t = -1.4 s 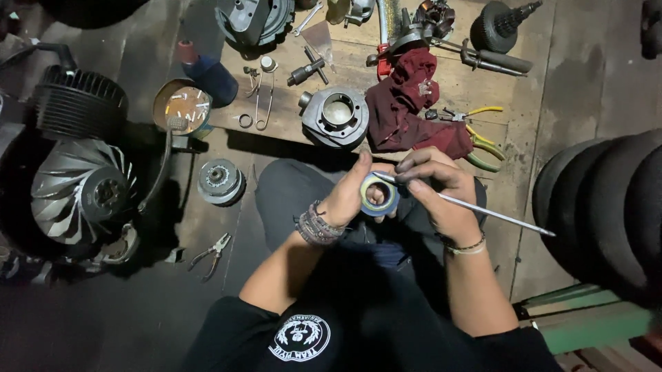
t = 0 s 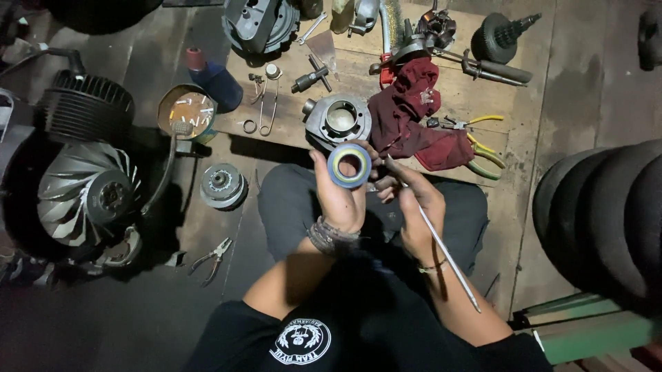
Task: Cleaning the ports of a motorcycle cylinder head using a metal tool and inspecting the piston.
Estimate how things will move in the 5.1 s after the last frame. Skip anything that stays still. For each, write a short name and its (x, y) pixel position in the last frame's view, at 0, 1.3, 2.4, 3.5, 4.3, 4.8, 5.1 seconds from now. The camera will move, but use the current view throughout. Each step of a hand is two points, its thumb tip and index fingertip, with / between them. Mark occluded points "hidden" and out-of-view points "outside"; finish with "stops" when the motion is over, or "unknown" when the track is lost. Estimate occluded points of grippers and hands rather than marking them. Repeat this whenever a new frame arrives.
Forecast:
blue ring-shaped oil seal: (350, 165) (351, 171) (362, 184) (371, 197) (358, 183) (347, 178) (352, 180)
long thin metal file: (434, 236) (433, 234) (449, 225) (443, 217) (434, 235) (425, 259) (425, 255)
left hand: (309, 149)/(362, 142) (313, 153)/(355, 145) (343, 150)/(378, 162) (339, 145)/(393, 177) (316, 168)/(372, 158) (311, 162)/(358, 153) (323, 164)/(359, 155)
right hand: (403, 187)/(387, 166) (387, 188)/(382, 180) (396, 189)/(395, 184) (406, 182)/(401, 179) (386, 199)/(391, 191) (387, 210)/(367, 202) (390, 204)/(371, 198)

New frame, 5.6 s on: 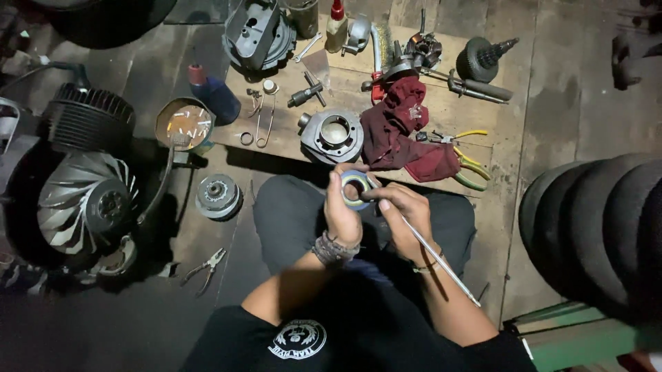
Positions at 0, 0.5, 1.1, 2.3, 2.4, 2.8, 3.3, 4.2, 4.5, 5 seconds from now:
blue ring-shaped oil seal: (354, 190) (350, 189) (350, 187) (361, 196) (351, 191) (352, 192) (346, 182) (309, 148) (280, 34) hidden
long thin metal file: (426, 245) (425, 244) (431, 247) (436, 245) (435, 247) (436, 246) (436, 247) (454, 241) (469, 236) (447, 226)
left hand: (329, 172)/(361, 169) (325, 172)/(358, 167) (324, 169)/(360, 163) (329, 171)/(377, 175) (307, 169)/(366, 167) (313, 158)/(368, 170) (317, 156)/(365, 162) (297, 135)/(294, 126) (297, 33)/(279, 17) (291, 7)/outside
right hand: (383, 202)/(365, 197) (384, 206)/(367, 204) (389, 207)/(373, 205) (392, 204)/(373, 203) (390, 207)/(373, 207) (390, 208)/(374, 208) (399, 212)/(382, 187) (409, 204)/(401, 198) (430, 200)/(424, 192) (410, 196)/(404, 191)

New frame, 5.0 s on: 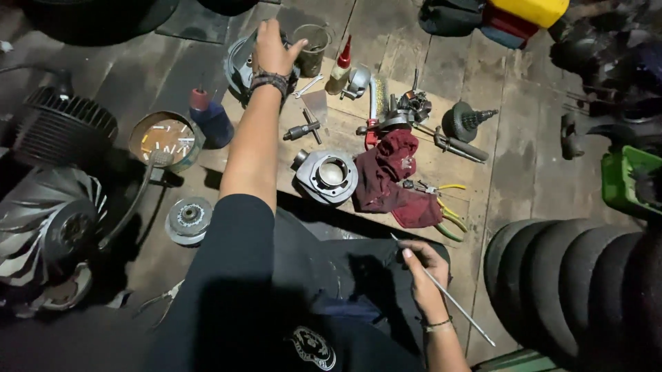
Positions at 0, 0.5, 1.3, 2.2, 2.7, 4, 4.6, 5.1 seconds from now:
long thin metal file: (443, 289) (432, 284) (425, 273) (395, 234) (399, 224) (417, 230) (440, 265) (441, 270)
finned engine cylinder block: (327, 176) (327, 176) (327, 176) (338, 190) (341, 188) (341, 190) (344, 181) (346, 148)
left hand: (302, 40)/(278, 24) (317, 51)/(302, 38) (331, 77)/(324, 58) (336, 208)/(334, 169) (338, 205)/(330, 169) (328, 221)/(355, 173) (364, 177)/(345, 153) (342, 125)/(312, 134)
right hand: (408, 254)/(401, 246) (396, 251)/(391, 245) (399, 240)/(401, 222) (363, 221)/(363, 211) (367, 209)/(372, 203) (385, 221)/(392, 218) (405, 253)/(408, 249) (408, 258)/(410, 255)

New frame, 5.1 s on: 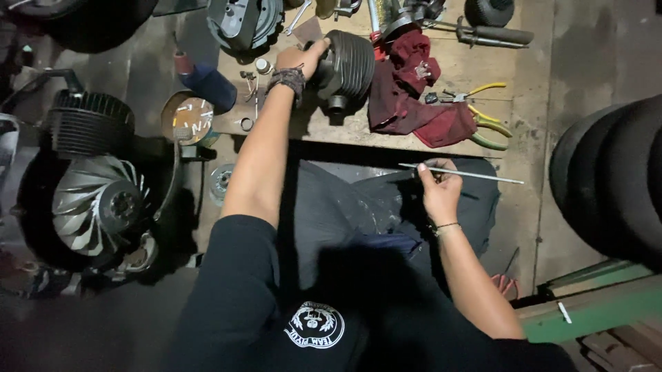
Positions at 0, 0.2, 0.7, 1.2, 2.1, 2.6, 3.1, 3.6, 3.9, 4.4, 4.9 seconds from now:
long thin metal file: (461, 174) (415, 143) (371, 76) (371, 64) (374, 83) (413, 114) (391, 128) (385, 117) (379, 96) (382, 98) (411, 129)
finned engine cylinder block: (343, 70) (338, 71) (333, 87) (349, 101) stops
left hand: (327, 42)/(304, 65) (316, 45)/(301, 78) (306, 70)/(292, 79) (322, 71)/(321, 84) (318, 91)/(324, 77) (316, 89)/(318, 78) (317, 92)/(320, 81) (320, 94)/(322, 81) stops
right hand: (423, 169)/(426, 166) (410, 140)/(401, 135) (359, 96)/(360, 96) (374, 88)/(383, 94) (360, 86)/(370, 90) (387, 119)/(384, 117) (366, 126)/(366, 115) (366, 123)/(363, 107) (362, 110)/(361, 96) (364, 113)/(361, 99) (389, 128)/(391, 118)

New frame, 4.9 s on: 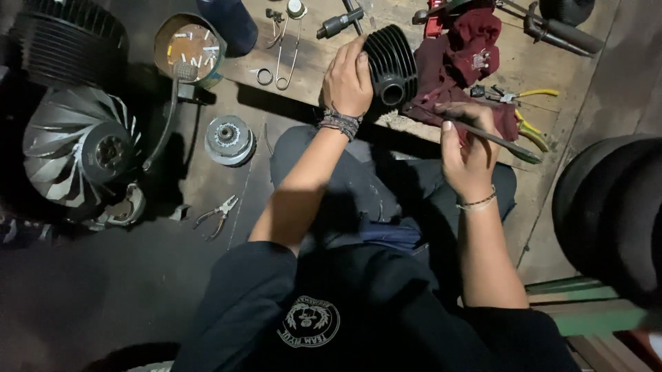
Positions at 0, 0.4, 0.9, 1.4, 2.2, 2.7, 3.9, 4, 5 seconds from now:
long thin metal file: (474, 130) (446, 118) (459, 113) (449, 109) (516, 154) (494, 158) (474, 149) (473, 145) (470, 118)
finned engine cylinder block: (389, 67) (389, 67) (389, 65) (389, 64) (376, 53) (372, 47) (374, 47) (374, 45) (378, 42)
left hand: (363, 55)/(366, 35) (363, 56)/(365, 36) (362, 57)/(366, 36) (363, 55)/(367, 34) (345, 20)/(349, 21) (330, 22)/(334, 25) (350, 37)/(341, 16) (350, 36)/(339, 13) (361, 35)/(340, 1)
right hand: (446, 122)/(454, 111) (419, 113)/(419, 100) (431, 109)/(436, 98) (421, 106)/(424, 92) (492, 147)/(499, 139) (477, 147)/(481, 140) (454, 140)/(455, 130) (451, 134)/(453, 121) (452, 108)/(449, 91)

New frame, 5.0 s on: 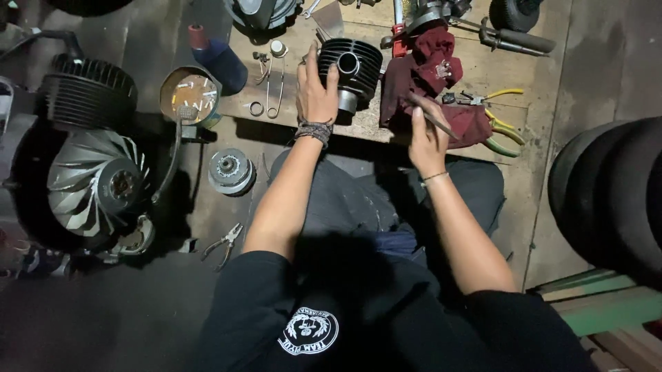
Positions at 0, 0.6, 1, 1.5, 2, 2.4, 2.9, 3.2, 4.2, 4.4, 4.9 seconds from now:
long thin metal file: (432, 117) (492, 76) (478, 70) (468, 92) hidden hidden hidden hidden hidden hidden hidden
finned engine cylinder block: (349, 70) (347, 70) (347, 69) (347, 72) (353, 93) (348, 97) (349, 92) (341, 81) (347, 73) stops
dark red rag: (426, 86) (426, 86) (426, 86) (426, 86) (444, 103) (449, 106) (448, 103) (488, 89) stops
short flat metal blade: hidden hidden hidden hidden (399, 84) (399, 84) (399, 84) (396, 78) (402, 59) (412, 49) (417, 49)
left hand: (334, 66)/(313, 43) (331, 66)/(318, 48) (330, 64)/(318, 46) (331, 67)/(317, 49) (331, 77)/(319, 63) (325, 81)/(319, 79) (324, 76)/(312, 58) (323, 76)/(309, 57) (333, 67)/(317, 48) stops
right hand: (416, 111)/(412, 98) (479, 101)/(493, 79) (467, 92)/(473, 77) (404, 105)/(420, 76) (493, 87)/(507, 82) (539, 82)/(550, 73) (538, 69)/(547, 65) (416, 78)/(417, 73) (402, 58)/(410, 48) (399, 55)/(404, 45) (408, 50)/(415, 40)

